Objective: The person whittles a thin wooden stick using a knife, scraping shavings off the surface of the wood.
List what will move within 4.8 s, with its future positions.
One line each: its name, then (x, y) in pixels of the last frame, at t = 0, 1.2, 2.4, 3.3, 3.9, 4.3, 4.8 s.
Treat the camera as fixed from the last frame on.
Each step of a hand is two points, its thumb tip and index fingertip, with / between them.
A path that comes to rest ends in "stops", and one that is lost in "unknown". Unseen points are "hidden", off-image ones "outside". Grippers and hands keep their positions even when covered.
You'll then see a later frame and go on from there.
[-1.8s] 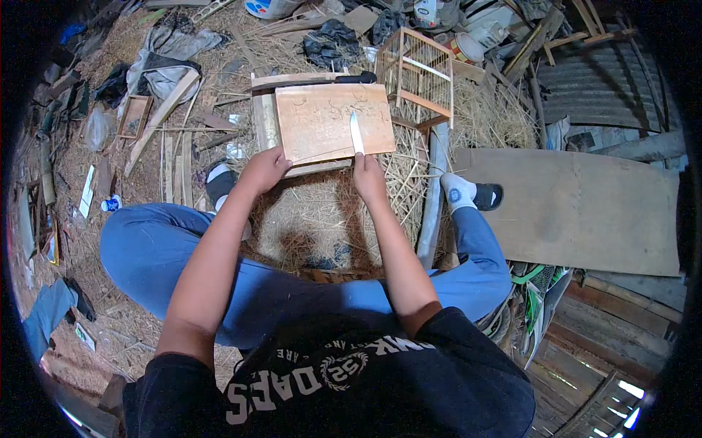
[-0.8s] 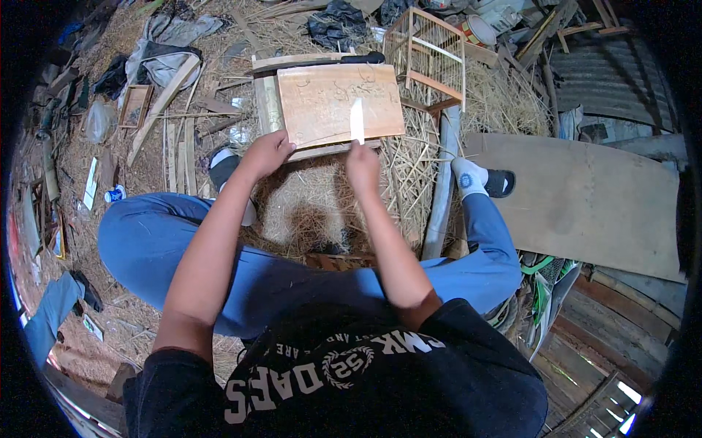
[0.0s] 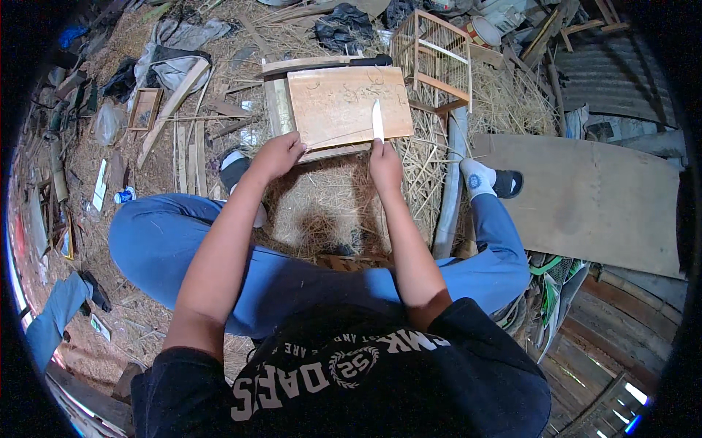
knife with black handle: (378, 128) (317, 146) (309, 147) (315, 146) (355, 134) (323, 143) (335, 137)
right hand: (374, 139)/(373, 150) (327, 157)/(329, 167) (322, 157)/(322, 167) (332, 152)/(331, 164) (356, 143)/(351, 154) (328, 155)/(330, 166) (339, 147)/(337, 156)

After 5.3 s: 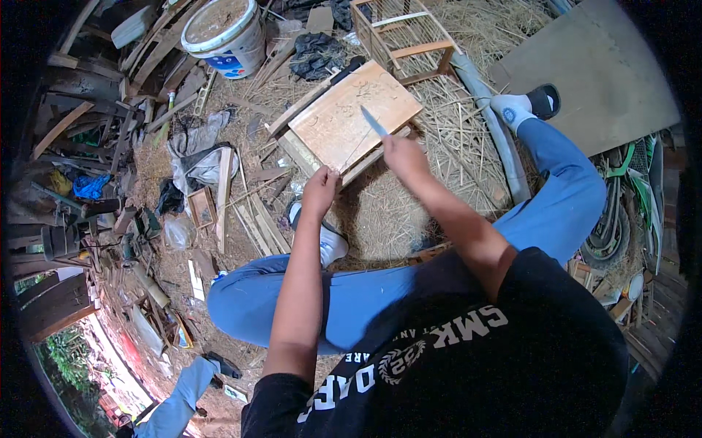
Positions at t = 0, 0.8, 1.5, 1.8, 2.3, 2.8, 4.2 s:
knife with black handle: (380, 129) (368, 137) (379, 127) (353, 153) (377, 130) (345, 171) (394, 119)
right hand: (378, 146)/(383, 157) (374, 147)/(381, 160) (380, 142)/(383, 154) (362, 159)/(368, 167) (380, 141)/(384, 152) (361, 170)/(367, 178) (401, 128)/(403, 138)

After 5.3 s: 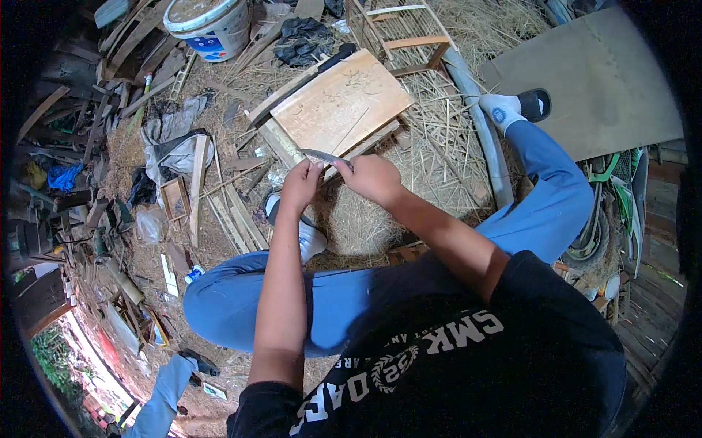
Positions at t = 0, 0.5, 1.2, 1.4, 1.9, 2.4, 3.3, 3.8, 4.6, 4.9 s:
knife with black handle: (331, 159) (365, 122) (336, 150) (340, 148) (339, 155) (342, 153) (386, 115) (392, 109) (356, 136) (358, 131)
right hand: (340, 164)/(359, 175) (375, 129)/(386, 146) (349, 154)/(363, 167) (351, 154)/(365, 169) (350, 159)/(366, 172) (353, 155)/(368, 167) (390, 125)/(398, 146) (394, 119)/(403, 140) (365, 144)/(378, 162) (366, 138)/(379, 156)

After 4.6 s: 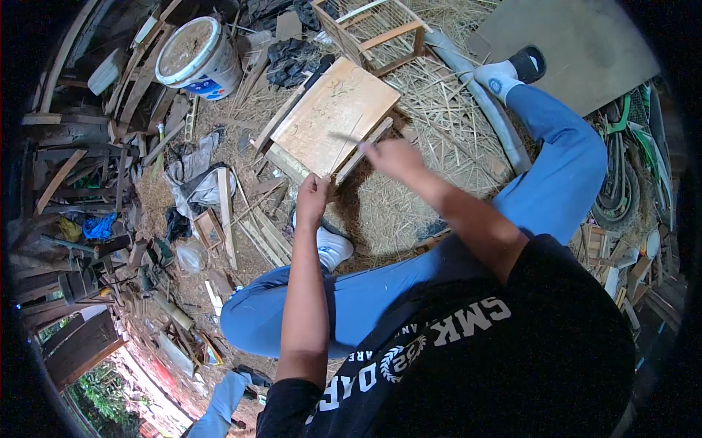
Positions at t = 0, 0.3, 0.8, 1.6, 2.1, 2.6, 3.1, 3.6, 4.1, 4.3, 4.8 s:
knife with black handle: (354, 141) (356, 136) (333, 172) (377, 113) (403, 107) (383, 97) (359, 100) (374, 96) (385, 100) (364, 104) (334, 163)
thin wooden stick: (346, 146) (343, 144) (346, 142) (344, 144) (352, 139) (252, 109) (258, 114) (291, 123) (357, 144) (336, 143) (345, 146)
left hand: (328, 177)/(324, 189) (326, 178)/(322, 189) (327, 175)/(326, 187) (328, 176)/(324, 188) (331, 172)/(329, 185) (289, 148)/(292, 145) (299, 125)/(298, 122) (278, 137)/(258, 130) (330, 168)/(327, 171) (321, 169)/(321, 175) (326, 175)/(327, 182)
right hand: (364, 147)/(382, 161) (363, 141)/(382, 155) (344, 169)/(367, 175) (385, 122)/(399, 139) (407, 111)/(422, 128) (382, 102)/(386, 121) (343, 129)/(344, 134) (363, 118)/(366, 121) (389, 107)/(396, 107) (371, 117)/(384, 120) (343, 166)/(362, 169)

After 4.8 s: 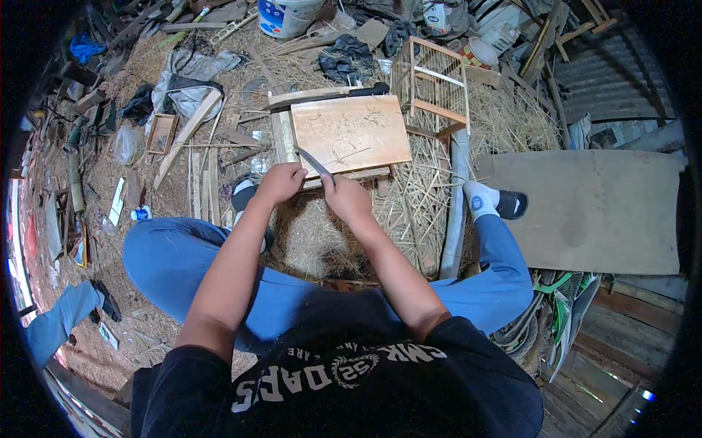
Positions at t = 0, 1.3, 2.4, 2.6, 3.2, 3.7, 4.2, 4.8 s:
knife with black handle: (319, 168) (322, 171) (389, 150) (374, 156) (427, 140) (481, 134) (535, 176) (602, 272)
thin wooden stick: (338, 161) (337, 158) (340, 156) (338, 158) (352, 136) (435, 159) (481, 198) (510, 313)
left hand: (306, 172)/(299, 178) (306, 170)/(298, 180) (308, 169)/(298, 179) (307, 170)/(298, 179) (321, 143)/(314, 148) (393, 193)/(388, 199) (432, 233)/(431, 242) (487, 327)/(482, 322)
right hand: (327, 176)/(336, 189) (338, 180)/(348, 193) (386, 161)/(390, 178) (379, 165)/(385, 182) (428, 145)/(418, 165) (466, 137)/(450, 135) (518, 170)/(505, 169) (562, 280)/(551, 274)

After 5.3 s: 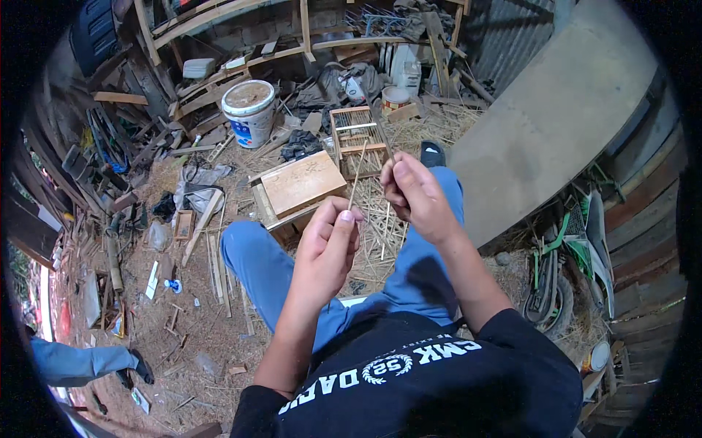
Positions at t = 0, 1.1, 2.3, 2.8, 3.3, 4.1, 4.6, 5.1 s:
knife with black handle: (387, 146) (426, 126) (357, 241) (363, 237) (381, 193) (372, 210) (422, 136) (368, 227)
thin wooden stick: (354, 191) (360, 215) (370, 208) (374, 207) (366, 215) (364, 208) (373, 218) (371, 210)
left hand: (348, 211)/(359, 218) (357, 241)/(367, 249) (362, 242)/(370, 241) (368, 246)/(376, 243) (362, 239)/(372, 249) (362, 237)/(370, 239) (367, 244)/(376, 250) (367, 244)/(373, 243)
right hand: (390, 170)/(384, 183) (425, 153)/(427, 161) (374, 239)/(391, 223) (377, 243)/(394, 227) (397, 201)/(408, 200) (384, 218)/(405, 213) (417, 160)/(425, 173) (384, 207)/(399, 201)

